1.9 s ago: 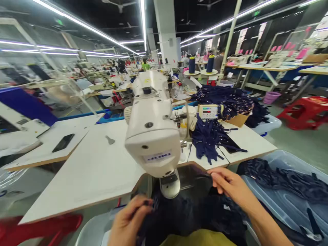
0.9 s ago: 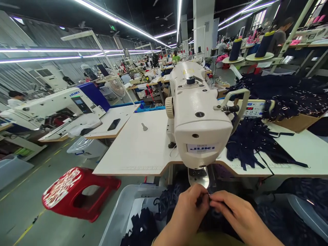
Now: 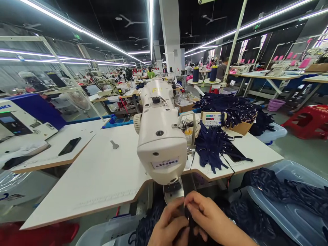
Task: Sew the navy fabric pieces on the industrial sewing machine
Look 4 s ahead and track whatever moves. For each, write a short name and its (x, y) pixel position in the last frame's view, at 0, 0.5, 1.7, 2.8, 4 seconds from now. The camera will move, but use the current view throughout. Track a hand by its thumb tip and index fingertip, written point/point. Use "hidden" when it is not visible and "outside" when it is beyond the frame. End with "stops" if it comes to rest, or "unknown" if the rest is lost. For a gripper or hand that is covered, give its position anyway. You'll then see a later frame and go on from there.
navy lace garment: (191, 234) (187, 232) (188, 241) (186, 224) (188, 236)
navy strap with metal slider: (187, 210) (186, 204) (198, 202) (183, 188) (189, 197)
left hand: (184, 226)/(188, 228) (182, 219)/(176, 220) (185, 219)/(181, 221) (179, 208)/(179, 196) (181, 213)/(177, 210)
right hand: (187, 203)/(186, 211) (197, 205)/(191, 202) (190, 212)/(191, 215) (183, 193)/(186, 199) (183, 206)/(185, 205)

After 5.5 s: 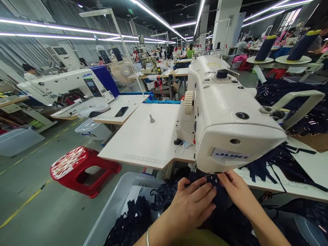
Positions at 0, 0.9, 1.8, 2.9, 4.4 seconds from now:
navy lace garment: (221, 208) (219, 224) (227, 228) (215, 217) (221, 209)
navy strap with metal slider: (216, 178) (236, 201) (219, 189) (218, 181) (213, 177)
left hand: (211, 202)/(216, 191) (213, 199)/(212, 197) (218, 209)/(221, 211) (205, 192)/(203, 190) (208, 193)/(213, 185)
right hand: (217, 172)/(217, 177) (223, 202)/(221, 203) (220, 189)/(217, 191) (215, 188)/(212, 187) (214, 169)/(216, 177)

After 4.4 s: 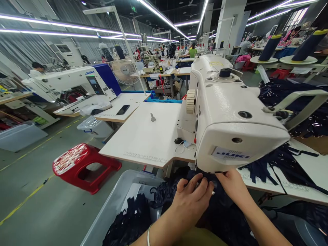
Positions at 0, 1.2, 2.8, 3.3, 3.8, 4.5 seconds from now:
navy lace garment: (220, 208) (222, 207) (212, 214) (192, 203) (215, 207) (213, 203)
left hand: (207, 192)/(213, 184) (212, 191)/(211, 177) (209, 193)/(212, 188) (159, 180)/(168, 175) (204, 208)/(206, 201) (215, 219)/(210, 206)
right hand: (214, 168)/(215, 177) (211, 163)/(206, 163) unknown

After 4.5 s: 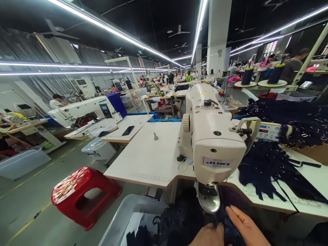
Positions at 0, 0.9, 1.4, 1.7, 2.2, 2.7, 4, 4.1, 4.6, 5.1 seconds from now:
navy lace garment: (220, 226) (223, 226) (218, 229) (221, 224) (224, 225) (226, 224) (222, 223) (222, 225) (226, 229) (225, 225)
left hand: outside/(219, 231) outside/(225, 220) (207, 208)/(216, 202) (209, 209)/(215, 200) (208, 201)/(212, 191) (208, 202)/(211, 191) (209, 208)/(213, 195) (212, 213)/(215, 198) (213, 209)/(212, 193) (213, 211)/(211, 193)
right hand: (227, 210)/(224, 217) (221, 243)/(214, 243) (212, 193)/(214, 194) (215, 184)/(217, 189) (216, 181)/(214, 184) (215, 182)/(214, 186) (216, 187)/(216, 188) (216, 187)/(217, 187) (216, 183)/(215, 175) (215, 183)/(213, 176)

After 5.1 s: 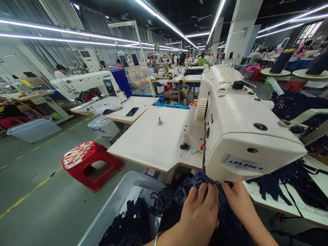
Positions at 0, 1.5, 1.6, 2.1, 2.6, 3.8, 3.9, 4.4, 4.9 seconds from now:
navy lace garment: (227, 220) hidden (219, 216) (230, 227) (221, 225) (217, 224) (217, 224) (226, 221) (229, 221)
navy strap with metal slider: hidden (297, 196) (293, 191) (256, 195) (231, 184) (232, 182) (231, 182) hidden hidden
right hand: (221, 177)/(219, 170) (281, 191)/(282, 193) (284, 190)/(290, 196) (257, 184)/(243, 183) (219, 185)/(222, 184) (221, 184)/(219, 183) (221, 184)/(219, 182) (220, 174)/(217, 172) (214, 171)/(211, 164)

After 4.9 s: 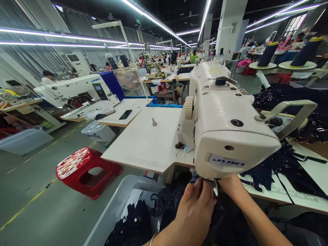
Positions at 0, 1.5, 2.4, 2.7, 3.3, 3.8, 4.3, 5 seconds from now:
navy lace garment: (223, 217) (222, 219) (225, 217) (224, 214) (224, 215) (225, 217) (226, 216) (216, 211)
left hand: (214, 197)/(211, 184) (212, 195)/(214, 184) (215, 195)/(213, 185) (219, 199)/(210, 183) (220, 202)/(213, 186) (219, 201)/(213, 185) (219, 200)/(214, 184) (213, 195)/(212, 184)
right hand: (208, 169)/(205, 162) (213, 170)/(207, 163) (211, 170)/(205, 165) (212, 170)/(206, 169) (210, 171)/(205, 169) (212, 170)/(205, 166) (210, 170)/(204, 167) (218, 195)/(219, 199)

